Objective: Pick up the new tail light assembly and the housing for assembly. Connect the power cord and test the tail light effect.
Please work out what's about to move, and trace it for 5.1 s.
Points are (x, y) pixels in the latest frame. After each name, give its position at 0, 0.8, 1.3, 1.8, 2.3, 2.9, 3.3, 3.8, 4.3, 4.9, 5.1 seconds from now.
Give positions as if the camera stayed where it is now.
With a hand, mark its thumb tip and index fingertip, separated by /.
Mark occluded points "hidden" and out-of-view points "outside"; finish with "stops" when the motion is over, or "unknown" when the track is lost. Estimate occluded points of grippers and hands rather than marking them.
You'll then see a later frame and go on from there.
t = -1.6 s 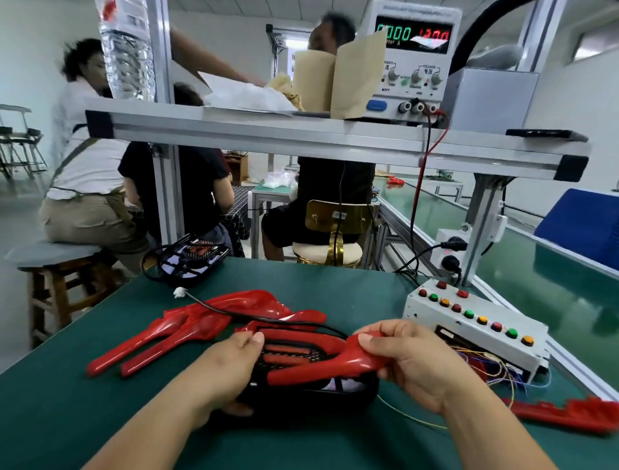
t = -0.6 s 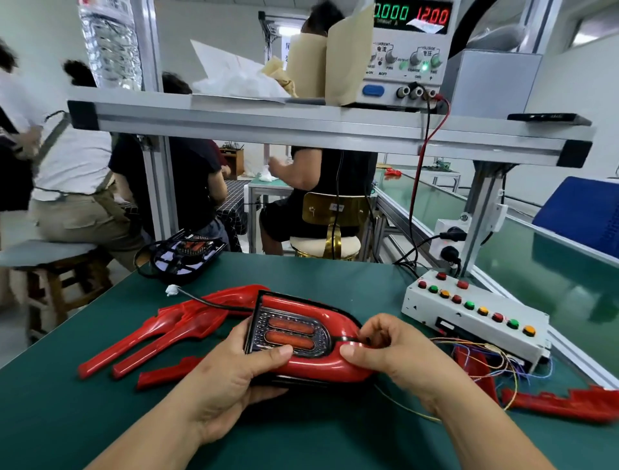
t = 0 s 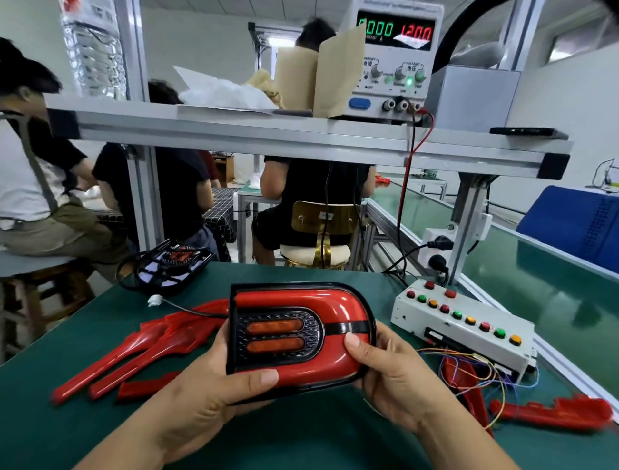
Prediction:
black tail light assembly with cable: (298, 336) (303, 335) (310, 334) (312, 396) stops
red curved housing piece: (314, 368) (318, 366) (323, 363) (331, 425) (330, 412) stops
white test connector with thin wires: hidden hidden hidden hidden (400, 352) (386, 326) (391, 312) (392, 301) (382, 309) (380, 311) (379, 313)
left hand: (278, 387)/(265, 310) (278, 371)/(277, 313) (265, 367)/(278, 346) (259, 442)/(270, 398) (158, 282)/(167, 279) (180, 280)/(185, 267) (308, 227)/(317, 225) (385, 308)/(405, 292) (381, 314)/(398, 301) (383, 317)/(392, 305) (381, 322)/(389, 307)
right hand: (340, 343)/(330, 321) (344, 340)/(331, 323) (352, 333)/(343, 330) (356, 378)/(376, 394) (398, 347)/(407, 347) (391, 316)/(390, 313) (401, 309)/(402, 317) (406, 305)/(404, 307) (397, 312)/(394, 310) (401, 313)/(398, 324) (400, 314)/(397, 325)

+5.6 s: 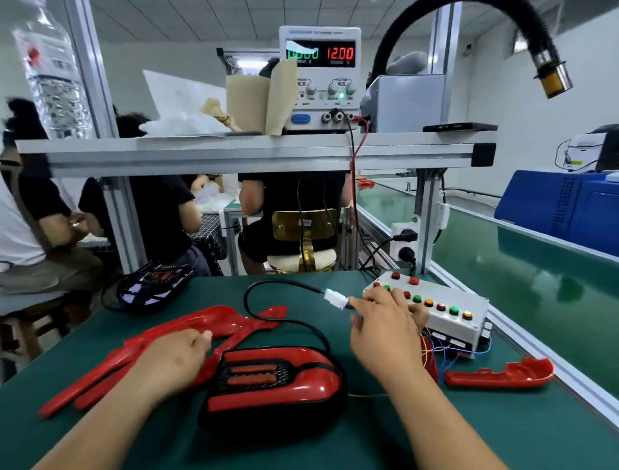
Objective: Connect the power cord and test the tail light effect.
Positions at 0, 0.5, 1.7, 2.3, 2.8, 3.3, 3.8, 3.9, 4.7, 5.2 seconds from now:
black tail light assembly with cable: (274, 385) (275, 381) (277, 356) stops
red curved housing piece: (288, 392) (291, 396) (288, 381) (288, 383) (285, 382) (286, 383) (290, 383) (289, 383) stops
white test connector with thin wires: (343, 302) (352, 312) stops
left hand: (208, 332)/(206, 354) (234, 354)/(232, 352) (229, 342)/(239, 323) (228, 338)/(240, 321) (229, 340)/(247, 322) (231, 338)/(244, 321) (231, 338)/(238, 320) (231, 335)/(232, 319) (231, 339)/(240, 324) (230, 339)/(241, 321)
right hand: (355, 312)/(350, 300) (358, 320)/(369, 295) (349, 299)/(385, 289) (347, 300)/(377, 281) (337, 298)/(361, 277) (335, 298)/(367, 284) (349, 297)/(377, 283) (377, 293)/(405, 283) (400, 309)/(442, 311) (361, 308)/(392, 284)

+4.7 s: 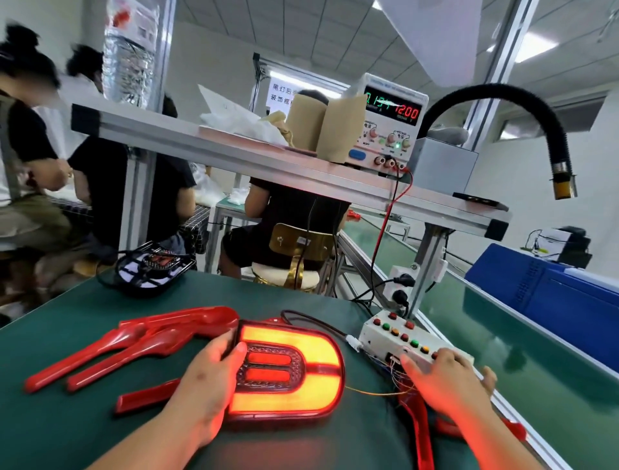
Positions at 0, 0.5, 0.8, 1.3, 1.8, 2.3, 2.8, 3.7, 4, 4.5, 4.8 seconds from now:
black tail light assembly with cable: (285, 372) (286, 370) (286, 370) (286, 370) (288, 367) (291, 368) (284, 378) (300, 370) stops
red curved housing piece: (295, 401) (296, 398) (295, 400) (295, 398) (297, 397) (299, 398) (292, 405) (318, 378) stops
white test connector with thin wires: (356, 345) (356, 345) (356, 345) (356, 345) (356, 345) (356, 345) (356, 345) (361, 325) (356, 324) (366, 324) hidden
left hand: (243, 346)/(253, 332) (243, 345)/(255, 329) (242, 344)/(255, 330) (243, 344)/(249, 328) (242, 343)/(255, 331) (240, 343)/(253, 332) (239, 346)/(255, 349) (293, 303)/(298, 281) (342, 323)/(349, 301) (330, 298)/(330, 295) (279, 233)/(280, 231)
right hand: (404, 350)/(436, 360) (364, 340)/(392, 324) (365, 343)/(392, 327) (361, 339)/(386, 325) (347, 332)/(372, 318) (349, 332)/(374, 321) (365, 322)/(362, 321) (357, 323)/(356, 322) (350, 324)/(348, 315) (348, 325)/(362, 310) (322, 331)/(330, 348)

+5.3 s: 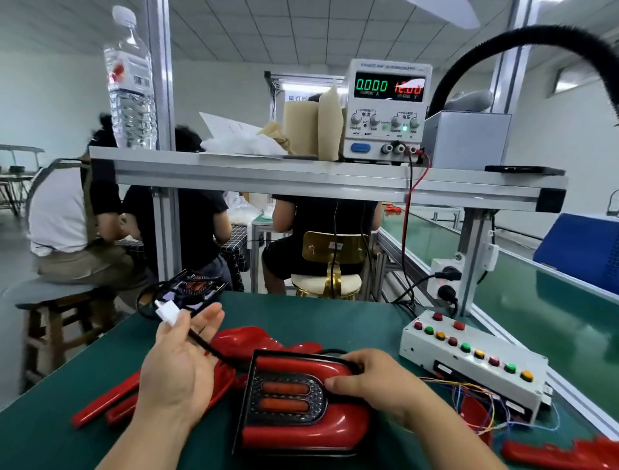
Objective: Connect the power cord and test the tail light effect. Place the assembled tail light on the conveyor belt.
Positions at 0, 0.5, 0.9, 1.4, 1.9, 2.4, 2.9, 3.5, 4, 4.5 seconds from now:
black tail light assembly with cable: (305, 405) (319, 390) (356, 323) (313, 305) (422, 232) outside outside outside hidden hidden
red curved housing piece: (317, 434) (322, 423) (343, 340) (296, 316) (407, 233) outside outside outside hidden hidden
left hand: (182, 309)/(185, 311) (149, 320)/(154, 308) (288, 383)/(297, 363) (289, 313)/(309, 311) (370, 242)/(389, 237) outside outside outside unknown
right hand: (321, 388)/(327, 374) (331, 382)/(344, 360) (368, 319)/(370, 314) (345, 304)/(324, 311) (453, 249)/(440, 241) outside outside unknown

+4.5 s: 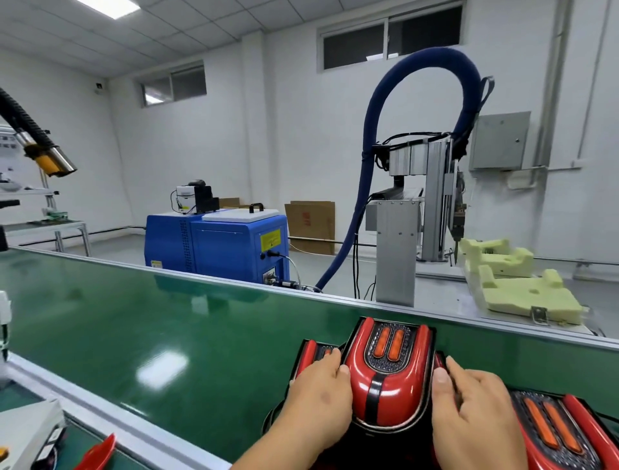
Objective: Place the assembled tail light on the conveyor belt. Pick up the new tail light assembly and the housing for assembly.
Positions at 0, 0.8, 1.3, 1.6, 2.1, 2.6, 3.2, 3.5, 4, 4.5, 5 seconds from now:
black tail light assembly with cable: (387, 373) (347, 374) hidden hidden hidden hidden hidden hidden hidden hidden hidden
left hand: (339, 358)/(334, 338) (255, 335)/(252, 296) unknown
right hand: (433, 370)/(440, 352) (331, 334)/(346, 314) unknown

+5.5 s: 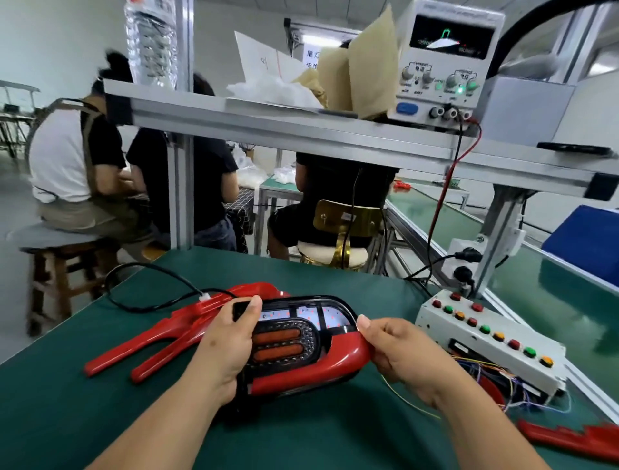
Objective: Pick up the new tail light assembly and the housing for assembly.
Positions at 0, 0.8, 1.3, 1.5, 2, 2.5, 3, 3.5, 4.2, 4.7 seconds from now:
black tail light assembly with cable: (295, 346) (296, 337) (324, 307) (325, 307) (325, 308) (330, 312) (333, 319) (338, 319) (318, 342) (330, 341)
red curved housing piece: (324, 368) (311, 361) (331, 338) (334, 341) (332, 338) (342, 338) (342, 341) (347, 340) (325, 363) (332, 361)
red curved housing piece: (189, 371) (189, 371) (189, 371) (189, 371) (189, 371) (189, 371) (189, 371) (223, 333) (372, 285) (405, 295)
left hand: (261, 293)/(270, 298) (252, 282)/(261, 289) (298, 328)/(295, 301) (293, 327)/(297, 293) (298, 333)/(295, 294) (311, 336)/(299, 303) (164, 316)/(159, 314) (243, 360)/(237, 332) (331, 304)/(335, 276) (347, 313)/(352, 283)
right hand: (356, 312)/(378, 347) (330, 324)/(326, 319) (347, 319)/(355, 299) (355, 329)/(350, 302) (351, 325)/(350, 303) (369, 321)/(353, 314) (375, 316)/(358, 313) (377, 313)/(363, 316) (356, 319)/(340, 309) (362, 323)/(346, 305)

